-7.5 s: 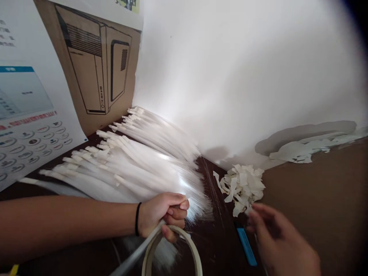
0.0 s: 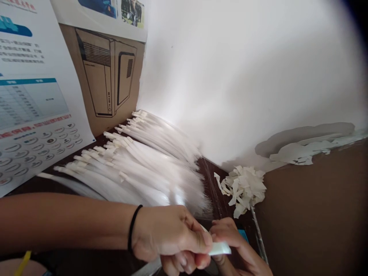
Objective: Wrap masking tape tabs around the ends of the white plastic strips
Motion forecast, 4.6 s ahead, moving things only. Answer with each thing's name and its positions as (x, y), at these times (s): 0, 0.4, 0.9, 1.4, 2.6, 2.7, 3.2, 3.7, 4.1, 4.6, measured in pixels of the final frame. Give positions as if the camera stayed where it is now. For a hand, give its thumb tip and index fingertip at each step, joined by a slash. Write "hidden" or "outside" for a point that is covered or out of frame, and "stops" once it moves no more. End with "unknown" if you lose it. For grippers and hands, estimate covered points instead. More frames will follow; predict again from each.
masking tape roll: (207, 249) (200, 236) (203, 241) (203, 243) (205, 249) (209, 246) (202, 212) (185, 201) (182, 197) (185, 190)
bundle of white plastic strips: (215, 248) (214, 255) (212, 229) (220, 256) (203, 199) (209, 201) (212, 252) (201, 248) (198, 242) hidden
short piece of masking tape: hidden hidden hidden hidden (236, 238) (246, 233) (244, 229) (214, 213) (211, 213) (208, 212)
left hand: (245, 265)/(198, 261) (211, 265)/(200, 266) (212, 236)/(198, 249) (214, 266)/(200, 268) (205, 203)/(191, 219) (208, 200)/(194, 218) (201, 242)/(189, 251) (177, 246)/(182, 243) (183, 242)/(181, 235) (193, 227)/(191, 229)
right hand: (210, 246)/(211, 241) (219, 259)/(211, 251) (210, 230)/(208, 231) (216, 259)/(219, 243) (226, 241)/(221, 238) (229, 239)/(225, 236) (232, 227)/(226, 226) (211, 216)/(209, 209) (208, 213)/(203, 217) (206, 203)/(205, 213)

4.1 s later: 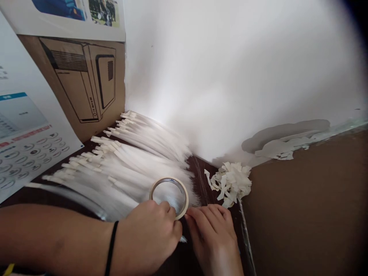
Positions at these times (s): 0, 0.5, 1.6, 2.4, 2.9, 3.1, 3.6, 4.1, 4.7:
masking tape roll: (169, 199) (172, 192) (185, 229) (188, 208) stops
bundle of white plastic strips: (182, 239) hidden (205, 209) (200, 237) (201, 236) (202, 236) (206, 245) (205, 241) (200, 240)
long piece of masking tape: hidden hidden hidden (203, 212) (205, 206) (207, 211) (214, 207) (213, 205) (220, 218)
left hand: (168, 241)/(167, 234) (177, 227)/(175, 229) (208, 201)/(188, 234) (193, 232)/(181, 246) (193, 231)/(187, 248) (193, 230)/(190, 250) (198, 242)/(182, 248) (197, 238)/(183, 246) (193, 237)/(182, 242)
right hand: (191, 214)/(186, 217) (190, 204)/(189, 212) (231, 187)/(219, 185) (207, 210)/(207, 216) (198, 212)/(200, 212) (201, 214)/(201, 218) (209, 210)/(209, 208) (208, 210)/(209, 208) (217, 219)/(219, 220)

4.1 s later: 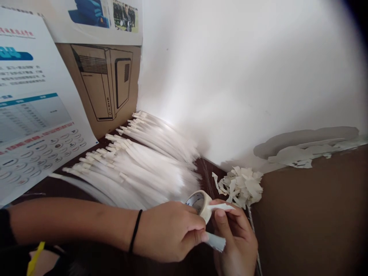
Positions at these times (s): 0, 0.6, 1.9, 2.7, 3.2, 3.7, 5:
masking tape roll: (198, 207) (196, 206) (197, 208) (190, 196) (190, 190) (199, 179) (205, 203)
bundle of white plastic strips: (213, 242) (207, 241) (202, 235) (198, 228) (201, 225) (212, 217) (215, 227)
long piece of masking tape: (222, 207) (230, 220) (245, 216) (211, 214) (227, 214) (265, 194) (269, 194)
left hand: (205, 237)/(191, 244) (200, 237)/(189, 240) (192, 232)/(188, 235) (183, 222)/(183, 223) (185, 221)/(185, 219) (195, 211)/(192, 216) (209, 224)/(201, 238)
right hand: (217, 211)/(218, 210) (226, 221)/(228, 222) (253, 210)/(252, 213) (210, 216)/(209, 214) (209, 204)/(207, 207) (262, 184)/(264, 183) (222, 213)/(223, 206)

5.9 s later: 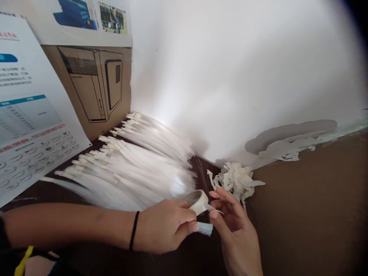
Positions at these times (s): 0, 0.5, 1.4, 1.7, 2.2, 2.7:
masking tape roll: (194, 202) (203, 212) (190, 222) (196, 244) (194, 234) (192, 236)
bundle of white plastic strips: (202, 228) (202, 204) (202, 214) (202, 213) (203, 216) (204, 208)
left hand: (196, 227)/(190, 235) (198, 203)/(186, 218) (201, 215)/(188, 229) (198, 217)/(184, 226) (199, 211)/(189, 234) (200, 204)/(191, 225)
right hand: (210, 209)/(216, 191) (238, 213)/(233, 211) (205, 217)/(213, 217) (204, 215)/(211, 216) (204, 221)/(214, 218) (203, 219)/(217, 210)

